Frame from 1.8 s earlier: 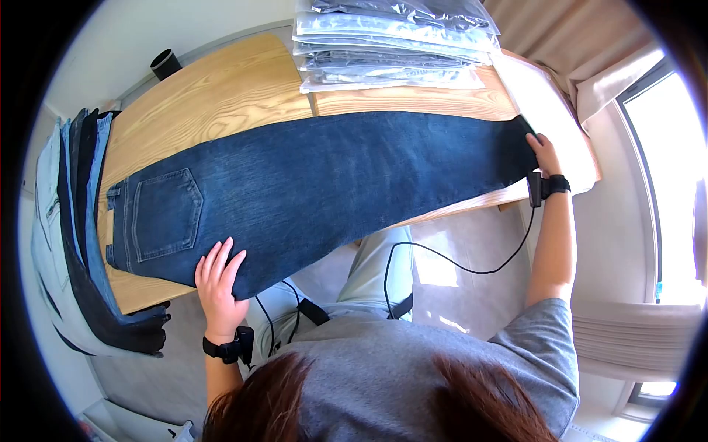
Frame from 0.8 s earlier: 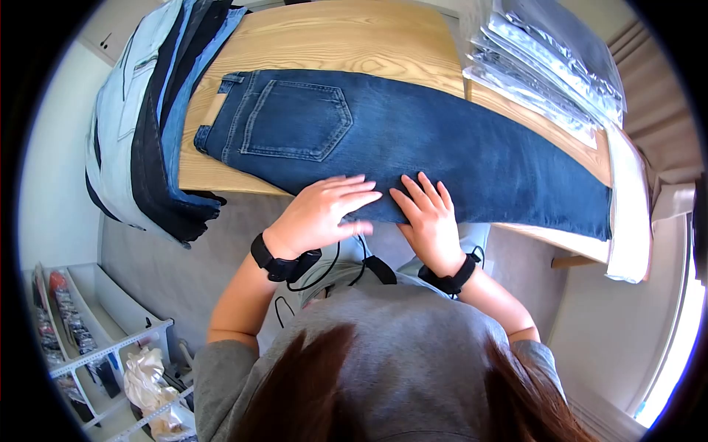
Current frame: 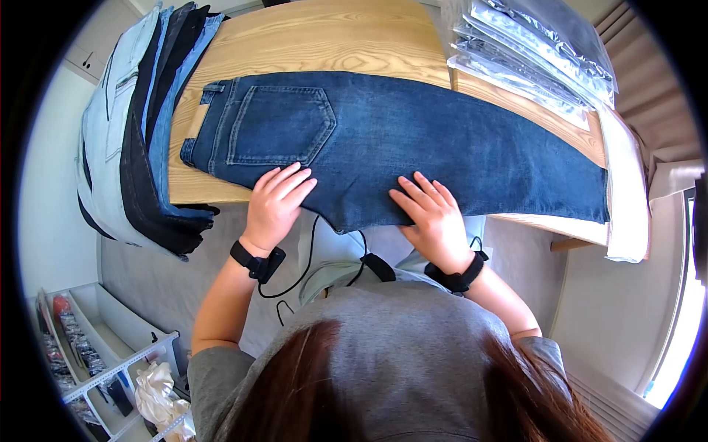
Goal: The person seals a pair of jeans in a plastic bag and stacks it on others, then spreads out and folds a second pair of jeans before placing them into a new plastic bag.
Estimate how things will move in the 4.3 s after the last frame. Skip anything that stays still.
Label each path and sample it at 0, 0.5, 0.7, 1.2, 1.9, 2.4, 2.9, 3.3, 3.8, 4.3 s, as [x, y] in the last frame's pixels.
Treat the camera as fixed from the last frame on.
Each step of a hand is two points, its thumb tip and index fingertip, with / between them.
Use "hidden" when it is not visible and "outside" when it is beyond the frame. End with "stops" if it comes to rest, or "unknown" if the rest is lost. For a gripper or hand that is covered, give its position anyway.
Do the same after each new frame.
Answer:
dark blue jeans: [398, 144] [384, 133] [383, 127] [374, 126] [351, 124] [348, 124] [349, 124] [359, 125] [411, 130] [433, 147]
left hand: [294, 196]/[312, 178] [271, 175]/[276, 162] [284, 142]/[271, 156] [288, 134]/[275, 154] [223, 177]/[222, 161] [228, 136]/[219, 149] [232, 135]/[221, 151] [227, 136]/[221, 141] [370, 170]/[370, 139] unknown
right hand: [407, 219]/[396, 190] [478, 194]/[474, 181] [475, 169]/[477, 166] [418, 155]/[414, 136] [354, 160]/[339, 134] [360, 154]/[352, 125] [373, 122]/[382, 115] [321, 162]/[317, 130] [395, 172]/[392, 146] [593, 207]/[616, 215]

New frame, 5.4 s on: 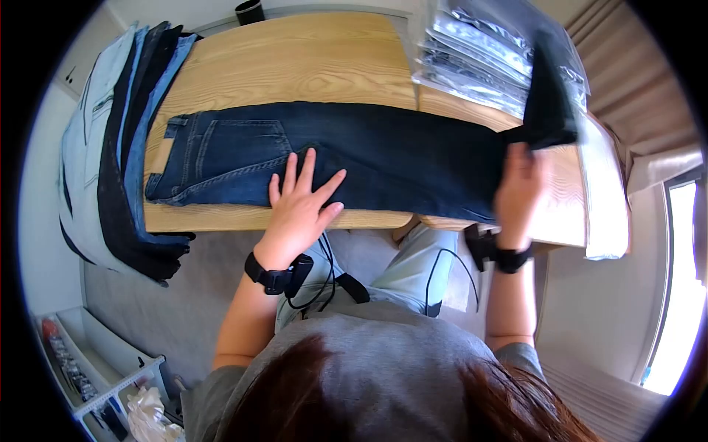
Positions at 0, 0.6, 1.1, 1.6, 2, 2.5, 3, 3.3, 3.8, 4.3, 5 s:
dark blue jeans: [371, 158] [314, 152] [342, 157] [360, 156] [356, 153] [315, 152] [298, 160] [302, 156] [316, 151] [448, 137] [428, 157]
left hand: [336, 203]/[340, 170] [336, 206]/[329, 186] [333, 200]/[314, 149] [331, 186]/[337, 164] [328, 184]/[335, 163] [332, 192]/[337, 165] [161, 207]/[173, 209] [164, 176]/[175, 194] [156, 140]/[165, 137] [428, 158]/[423, 76] [401, 213]/[417, 161]
right hand: [509, 144]/[519, 143] [386, 193]/[373, 172] [376, 198]/[366, 173] [494, 211]/[515, 179] [500, 219]/[498, 184] [376, 203]/[368, 165] [339, 200]/[327, 169] [339, 200]/[327, 169] [337, 199]/[331, 169] [338, 194]/[348, 178] [504, 185]/[510, 178]

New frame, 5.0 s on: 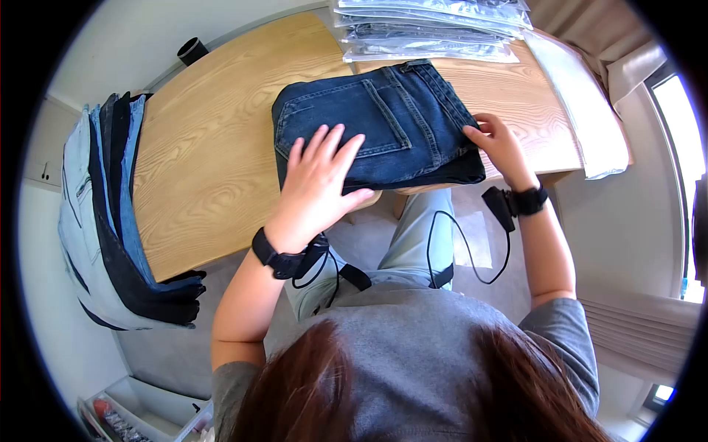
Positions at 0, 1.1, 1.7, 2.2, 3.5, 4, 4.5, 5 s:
left hand: [362, 189]/[358, 135] [373, 150]/[379, 121] [372, 151]/[380, 120] [366, 145]/[373, 121] [319, 183]/[347, 148] [329, 195]/[347, 147] [339, 196]/[351, 146] [343, 196]/[353, 144]
right hand: [464, 127]/[471, 119] [464, 117]/[467, 76] [429, 130]/[421, 101] [450, 145]/[423, 113] [437, 135]/[423, 98] [482, 122]/[487, 95] [578, 128]/[588, 120] [583, 124]/[582, 123]

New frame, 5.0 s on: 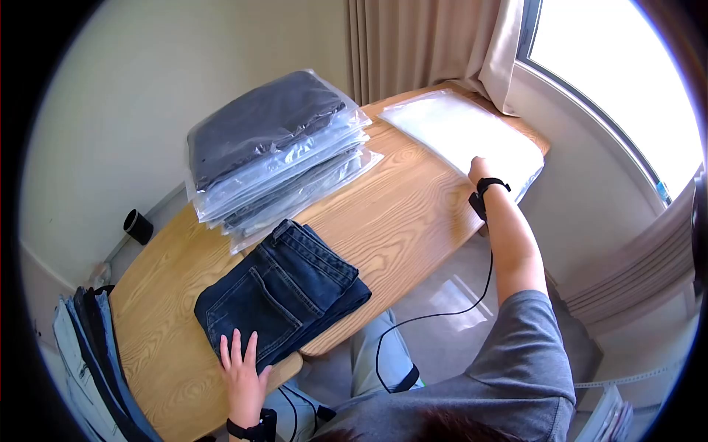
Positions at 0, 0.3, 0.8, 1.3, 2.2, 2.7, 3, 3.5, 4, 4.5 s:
dark blue jeans: [281, 293] [281, 293] [281, 293] [281, 293] [281, 293] [281, 293] [281, 289] [287, 291] [304, 245] [239, 364]
clear plastic bag: [462, 135] [462, 136] [462, 137] [462, 140] [332, 323] [233, 350] [224, 357] [227, 356] [226, 338] [200, 314]
right hand: [471, 167]/[472, 165] [471, 166]/[477, 167] [474, 169]/[476, 169] [511, 152]/[507, 150] [300, 422]/[306, 421] [305, 331]/[293, 313] [309, 263]/[329, 255] [333, 268]/[326, 265] [397, 216]/[381, 201] [251, 342]/[245, 334]

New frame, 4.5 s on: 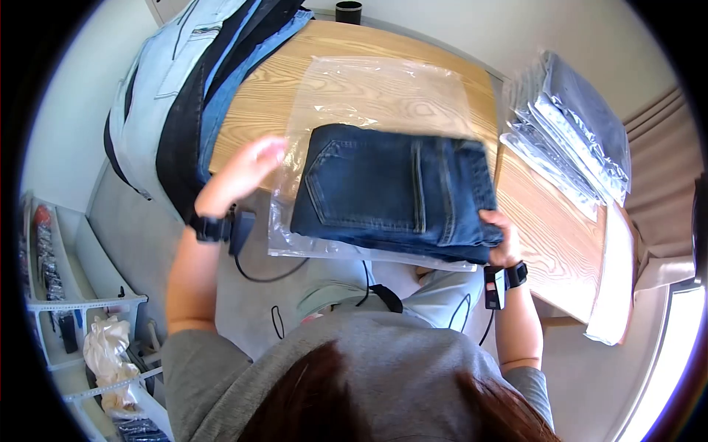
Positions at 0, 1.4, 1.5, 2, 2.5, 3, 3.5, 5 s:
dark blue jeans: [393, 193] [376, 189] [372, 191] [376, 184] [393, 183] [388, 187] [404, 186] [550, 276]
clear plastic bag: [382, 119] [382, 119] [382, 119] [382, 119] [382, 119] [382, 119] [382, 119] [398, 118]
left hand: [284, 153]/[287, 140] [310, 195]/[297, 173] [307, 196]/[296, 176] [352, 210]/[324, 158] [379, 227]/[379, 172] [374, 224]/[356, 169] [397, 245]/[424, 218] [354, 56]/[356, 38]
right hand: [484, 211]/[474, 198] [463, 211]/[481, 182] [458, 213]/[475, 178] [386, 232]/[381, 207] [409, 238]/[409, 222] [437, 229]/[466, 185] [441, 215]/[437, 205] [555, 320]/[554, 302]

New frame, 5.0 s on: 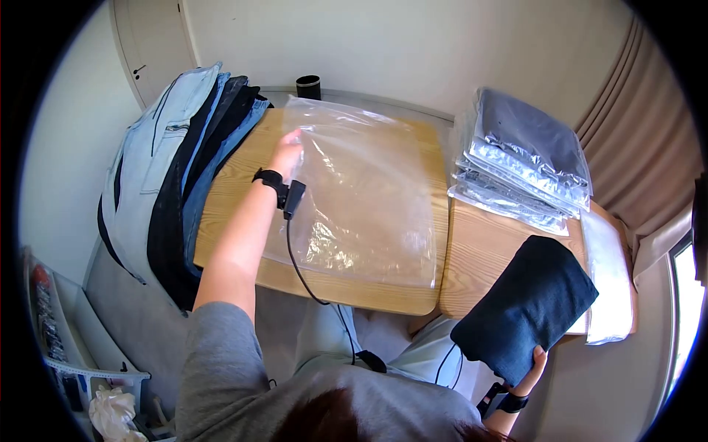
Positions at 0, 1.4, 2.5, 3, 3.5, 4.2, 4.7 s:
dark blue jeans: [525, 307] [499, 307] [351, 286] [326, 234] [314, 221] [329, 231] [294, 179]
clear plastic bag: [356, 193] [337, 190] [322, 187] [320, 201] [328, 213] [334, 221] [319, 214]
left hand: [301, 147]/[302, 129] [302, 255]/[315, 248] [295, 258]/[325, 219] [327, 270]/[359, 236] [322, 293]/[354, 264] [321, 323]/[347, 309] [319, 326]/[345, 313]
right hand: [536, 347]/[534, 330] [521, 344]/[521, 325] [389, 289]/[396, 266] [357, 230]/[367, 217] [346, 195]/[360, 191] [344, 266]/[329, 235] [307, 215]/[290, 187]

